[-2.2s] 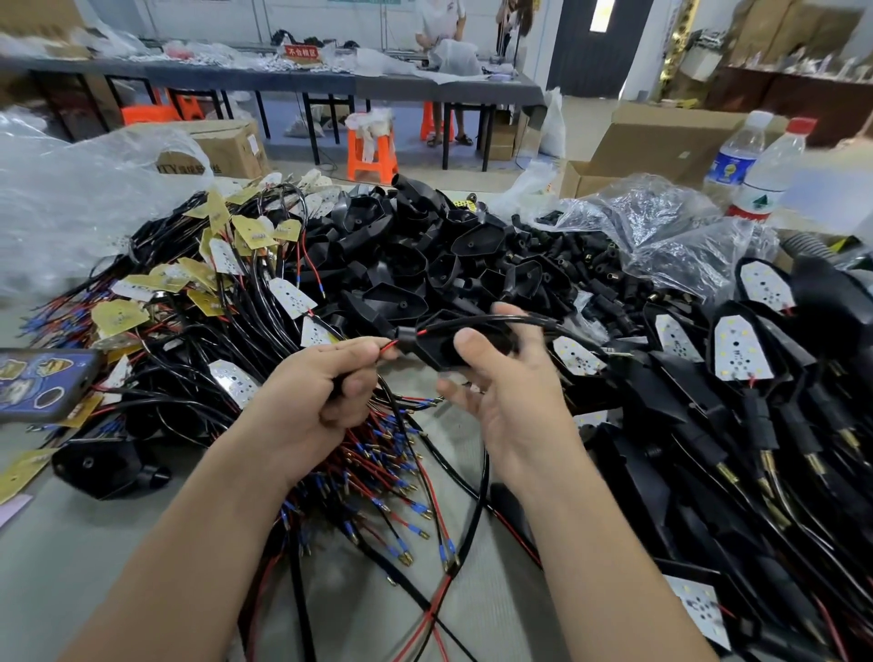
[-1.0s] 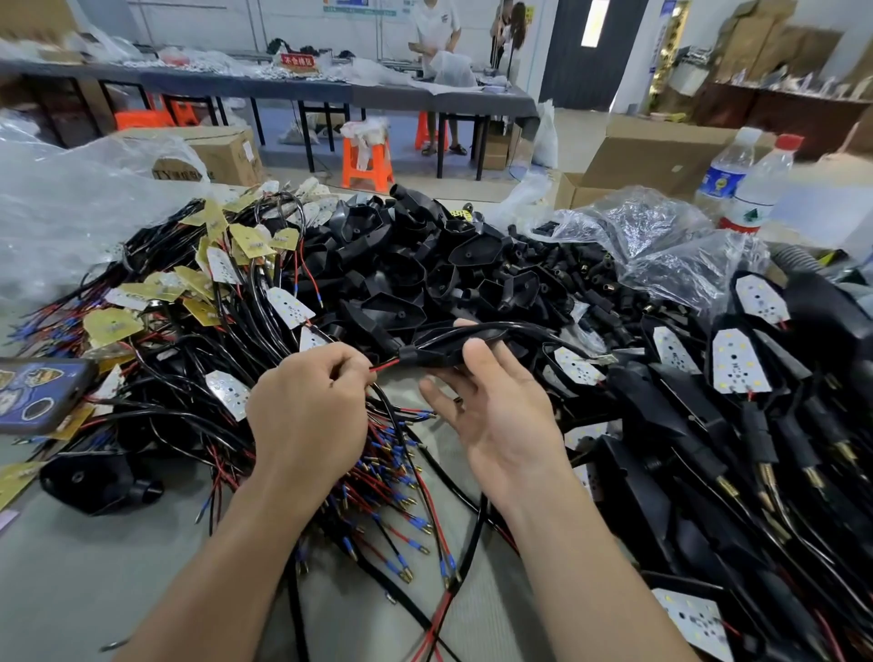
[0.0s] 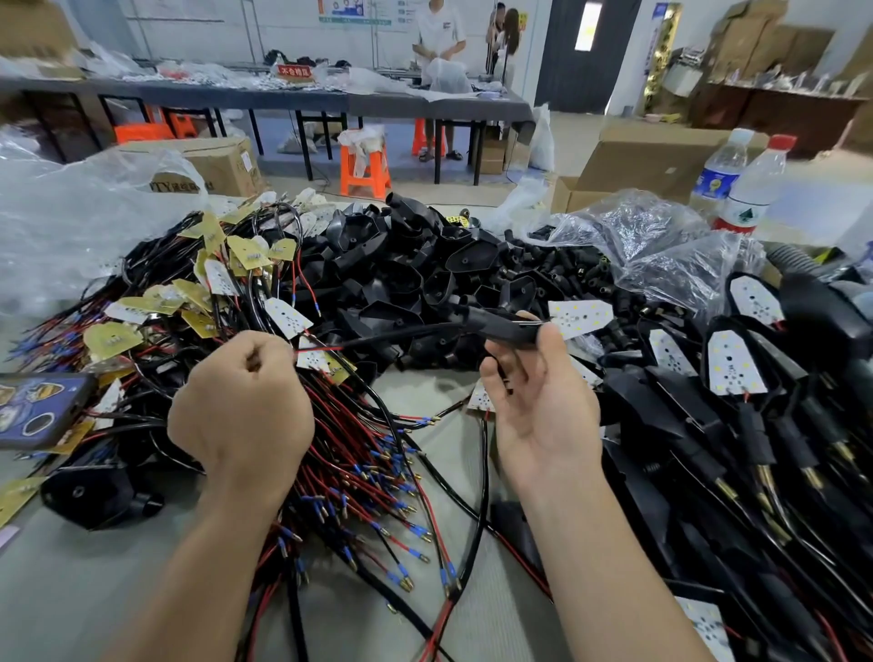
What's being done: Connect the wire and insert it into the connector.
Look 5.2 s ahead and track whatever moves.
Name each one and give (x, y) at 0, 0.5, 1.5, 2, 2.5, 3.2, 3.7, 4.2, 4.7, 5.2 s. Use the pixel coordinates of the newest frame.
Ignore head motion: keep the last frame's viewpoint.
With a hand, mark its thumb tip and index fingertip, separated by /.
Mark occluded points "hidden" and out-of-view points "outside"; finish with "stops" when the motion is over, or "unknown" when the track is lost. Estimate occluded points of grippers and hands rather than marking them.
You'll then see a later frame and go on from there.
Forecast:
black plastic lamp housing: (502, 328) (504, 384) (467, 418) (393, 368) (361, 364) (364, 349) (365, 337) (458, 505) (472, 545) (502, 590)
LED board with black cable: (430, 329) (489, 452) (488, 493) (455, 432) (444, 380) (435, 350) (415, 280) (451, 392) (404, 426) (374, 416)
left hand: (263, 351)/(288, 374) (446, 414)/(477, 419) (470, 454)/(458, 362) (429, 401)/(389, 331) (408, 377)/(352, 296) (343, 358)/(346, 321) (380, 377)/(361, 319) (486, 471)/(473, 473) (394, 373)/(414, 385) (318, 335)/(327, 330)
right hand: (537, 327)/(514, 325) (502, 354)/(467, 366) (456, 386)/(429, 363) (436, 374)/(411, 377) (451, 390)/(435, 383) (422, 376)/(416, 373) (443, 260)/(400, 260) (456, 401)/(430, 380) (418, 498)/(404, 486) (439, 543)/(425, 543)

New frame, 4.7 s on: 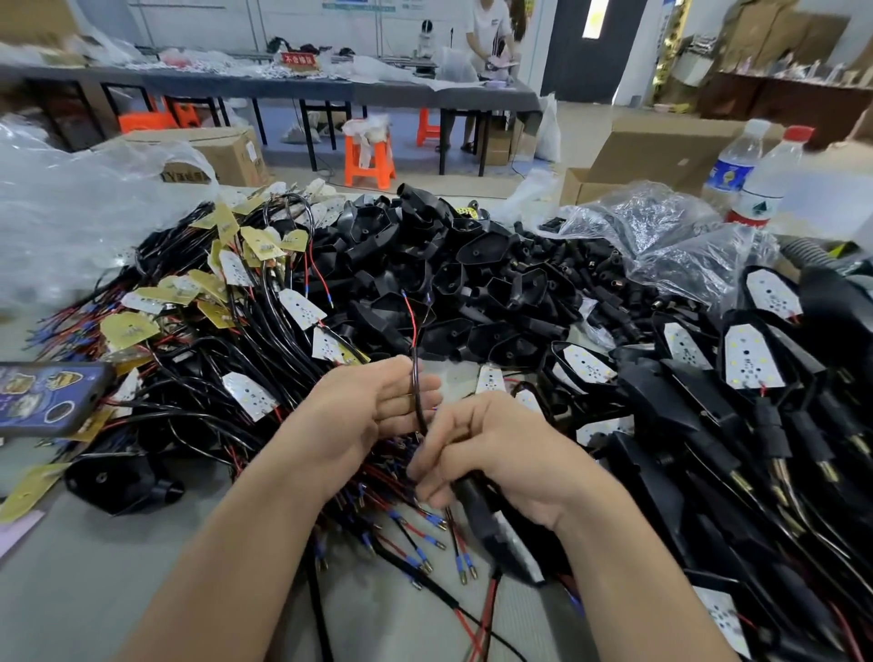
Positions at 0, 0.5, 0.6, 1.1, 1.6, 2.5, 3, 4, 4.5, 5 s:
black plastic lamp housing: (498, 532) (528, 575) (537, 568) (525, 626) stops
LED board with black cable: (419, 416) (391, 407) (396, 406) (410, 512) (414, 516) (413, 520) (409, 527) (406, 537) (405, 533) (421, 506)
black connector stem with brass thread: hidden hidden hidden hidden hidden (506, 305) (507, 355) (517, 376) (489, 389) (479, 380)
left hand: (408, 364)/(427, 376) (334, 326)/(342, 321) (339, 327)/(345, 322) (416, 364)/(419, 342) (426, 374)/(427, 379) (425, 381)/(435, 382) (440, 375)/(451, 363) (437, 388)/(455, 385) (457, 396)/(466, 383) (450, 393)/(459, 398)
right hand: (434, 488)/(421, 475) (455, 531)/(442, 531) (462, 515)/(439, 513) (491, 388)/(461, 392) (618, 308)/(620, 319) (511, 279)/(504, 287) (483, 373)/(490, 355) (519, 387)/(488, 369) (486, 403)/(457, 376) (468, 392)/(483, 372)

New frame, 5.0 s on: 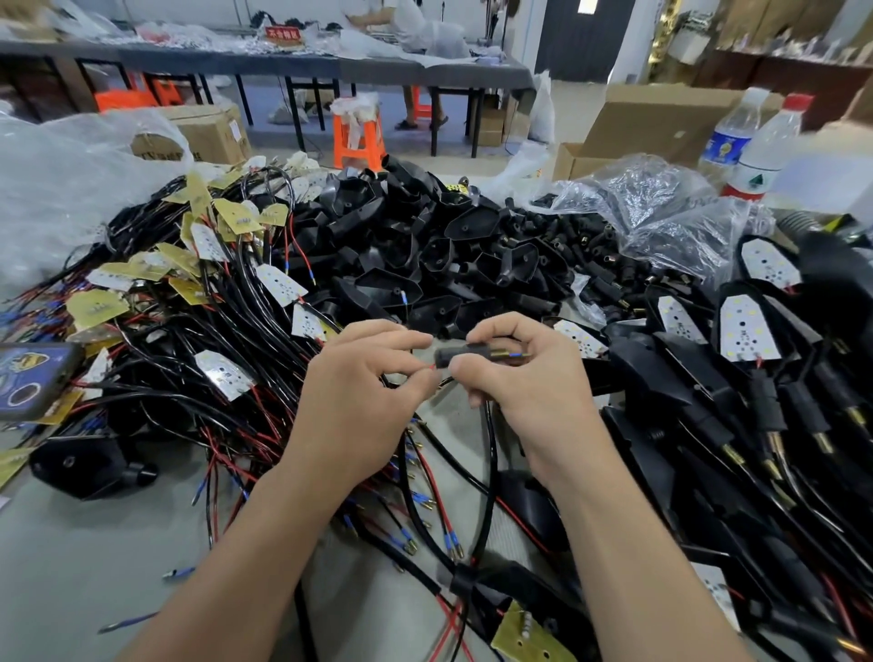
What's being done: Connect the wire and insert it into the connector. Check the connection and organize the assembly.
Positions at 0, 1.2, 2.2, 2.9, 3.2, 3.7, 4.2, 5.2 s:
black plastic lamp housing: (507, 594) (507, 594) (507, 594) (507, 594) (507, 594) (507, 594) (507, 594) (500, 622)
LED board with black cable: (405, 485) (424, 471) (424, 472) (423, 474) (424, 477) (419, 486) (416, 511) (435, 473)
black connector stem with brass thread: (465, 355) (490, 349) (487, 351) (476, 348) (474, 346) (467, 345) (464, 362) (472, 371)
left hand: (435, 369)/(445, 374) (381, 327)/(398, 300) (406, 364)/(439, 364) (424, 349)/(430, 345) (423, 335)/(429, 340) (424, 365)/(436, 381) (441, 395)/(442, 405) (464, 392)/(460, 401)
right hand: (453, 367)/(469, 346) (525, 323)/(490, 332) (519, 328)/(488, 329) (505, 324)/(476, 327) (505, 322)/(478, 320) (488, 324)/(478, 318) (477, 338)/(472, 327) (503, 299)/(489, 314)

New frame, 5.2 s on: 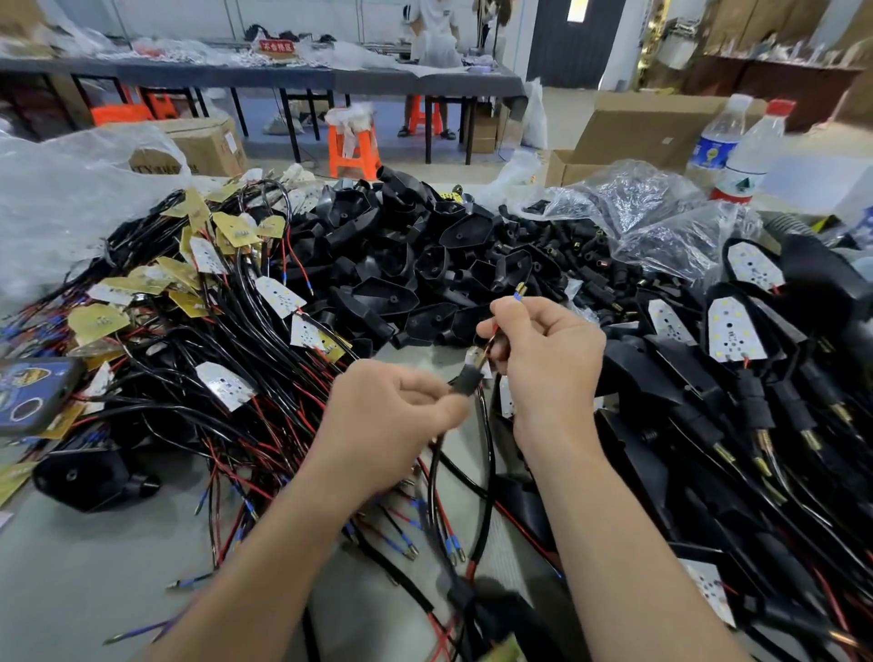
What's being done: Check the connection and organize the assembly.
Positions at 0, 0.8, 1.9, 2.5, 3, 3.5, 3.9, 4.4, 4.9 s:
black plastic lamp housing: (498, 621) (402, 600) (399, 392) (383, 428) (387, 430) (398, 380) (392, 374) (332, 342) (493, 306)
LED board with black cable: (434, 478) (498, 397) (509, 320) (510, 331) (508, 348) (523, 326) (518, 333) (423, 279) (574, 300)
black connector stem with brass thread: (468, 377) (448, 478) (450, 354) (449, 366) (453, 385) (464, 346) (457, 349) (382, 292) (571, 304)
left hand: (461, 397)/(457, 406) (451, 494)/(465, 510) (419, 440)/(447, 393) (420, 441)/(443, 403) (396, 452)/(436, 428) (408, 397)/(425, 357) (403, 365)/(420, 348) (355, 328)/(370, 341) (444, 297)/(474, 280)
right hand: (497, 306)/(483, 321) (596, 271)/(592, 272) (458, 347)/(456, 335) (454, 359)/(451, 350) (453, 404)/(444, 376) (461, 357)/(458, 335) (448, 365)/(440, 343) (404, 291)/(411, 285) (572, 302)/(569, 305)

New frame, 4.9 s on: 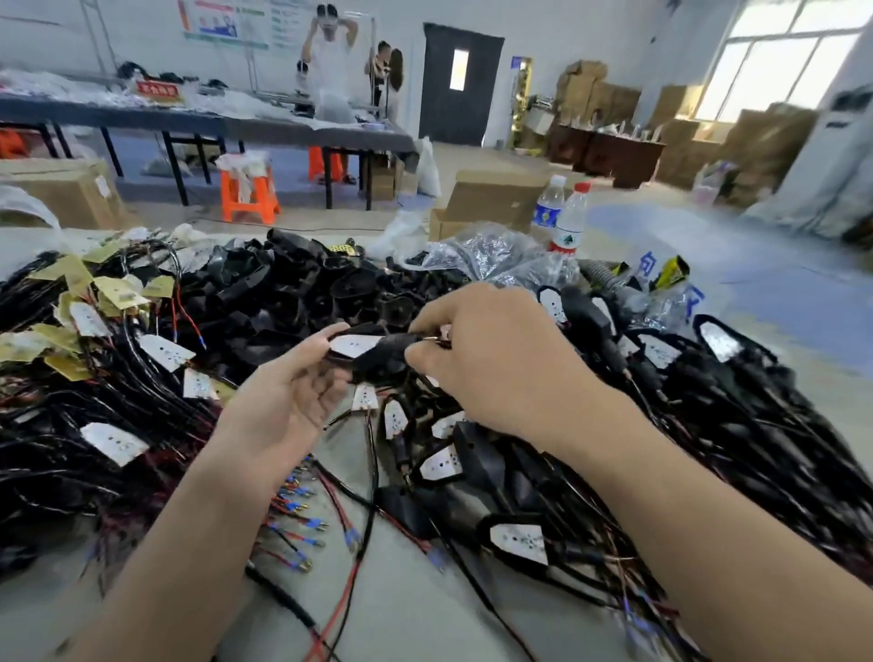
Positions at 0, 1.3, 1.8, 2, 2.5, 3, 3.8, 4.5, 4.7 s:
black plastic lamp housing: (362, 349) (510, 318) stops
LED board with black cable: (430, 338) (509, 313) stops
LED board with black cable: (165, 352) (165, 352) (193, 347) (324, 338) (347, 309) (361, 362) (306, 386) (339, 369) (330, 372)
black plastic lamp housing: hidden hidden hidden hidden hidden (277, 365) (286, 366) (285, 379) (300, 372)
left hand: (326, 344)/(350, 329) (295, 376)/(311, 362) (238, 411)/(214, 359) (285, 374)/(292, 395) (310, 384)/(331, 396) (258, 361)/(278, 350) (265, 396)/(288, 352) (263, 397)/(302, 390) (281, 395)/(322, 393)
right hand: (405, 344)/(407, 345) (334, 388)/(312, 374) (304, 364)/(289, 355) (327, 335)/(322, 321) (326, 323)/(321, 327) (336, 394)/(329, 382) (302, 421)/(303, 443) (331, 398)/(317, 392) (323, 403)/(320, 414)

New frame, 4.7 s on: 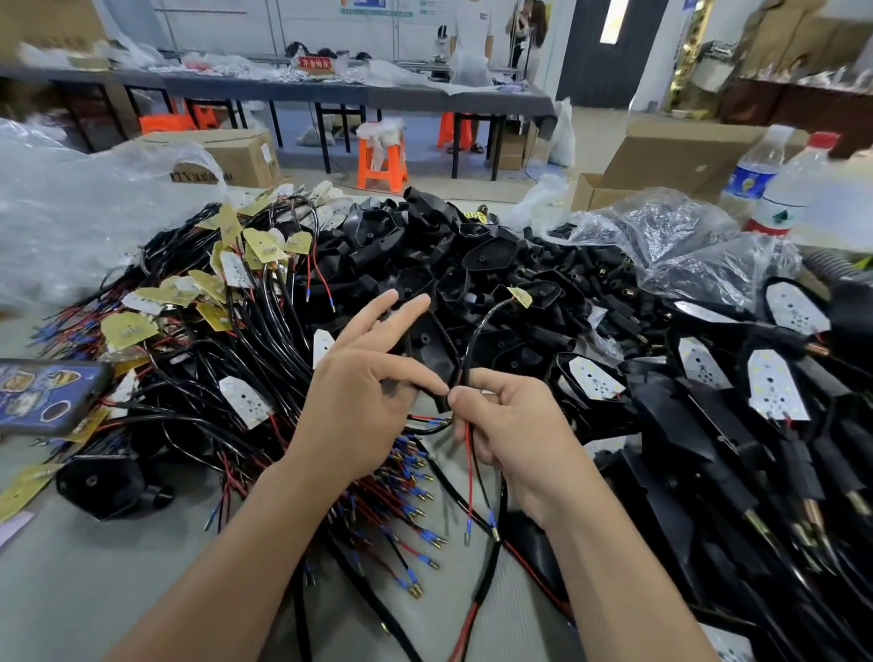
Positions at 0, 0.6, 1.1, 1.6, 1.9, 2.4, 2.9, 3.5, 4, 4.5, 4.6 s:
LED board with black cable: (467, 362) (477, 350) (510, 268) (518, 291) (518, 303) (546, 304) (532, 335) (472, 307) (462, 353) (490, 361) (500, 405)
black plastic lamp housing: (428, 355) (471, 384) (442, 334) (438, 336) (448, 338) (449, 349) (444, 356) (485, 319) (462, 331) (538, 311) (516, 303)
left hand: (404, 377)/(453, 385) (443, 416)/(466, 375) (411, 365)/(445, 356) (400, 365)/(428, 355) (402, 358)/(418, 340) (406, 341)/(416, 376) (392, 358)/(424, 354) (370, 352)/(365, 348) (428, 453)/(465, 461) (388, 494)/(425, 502) (389, 441)/(415, 453)
right hand: (450, 395)/(448, 410) (461, 399)/(450, 400) (489, 312)/(481, 287) (500, 312)/(493, 307) (495, 320)/(490, 318) (490, 314)/(488, 306) (445, 345)/(452, 317) (500, 306)/(487, 304) (483, 323)/(444, 335) (551, 306)/(512, 303) (539, 298)/(490, 302)

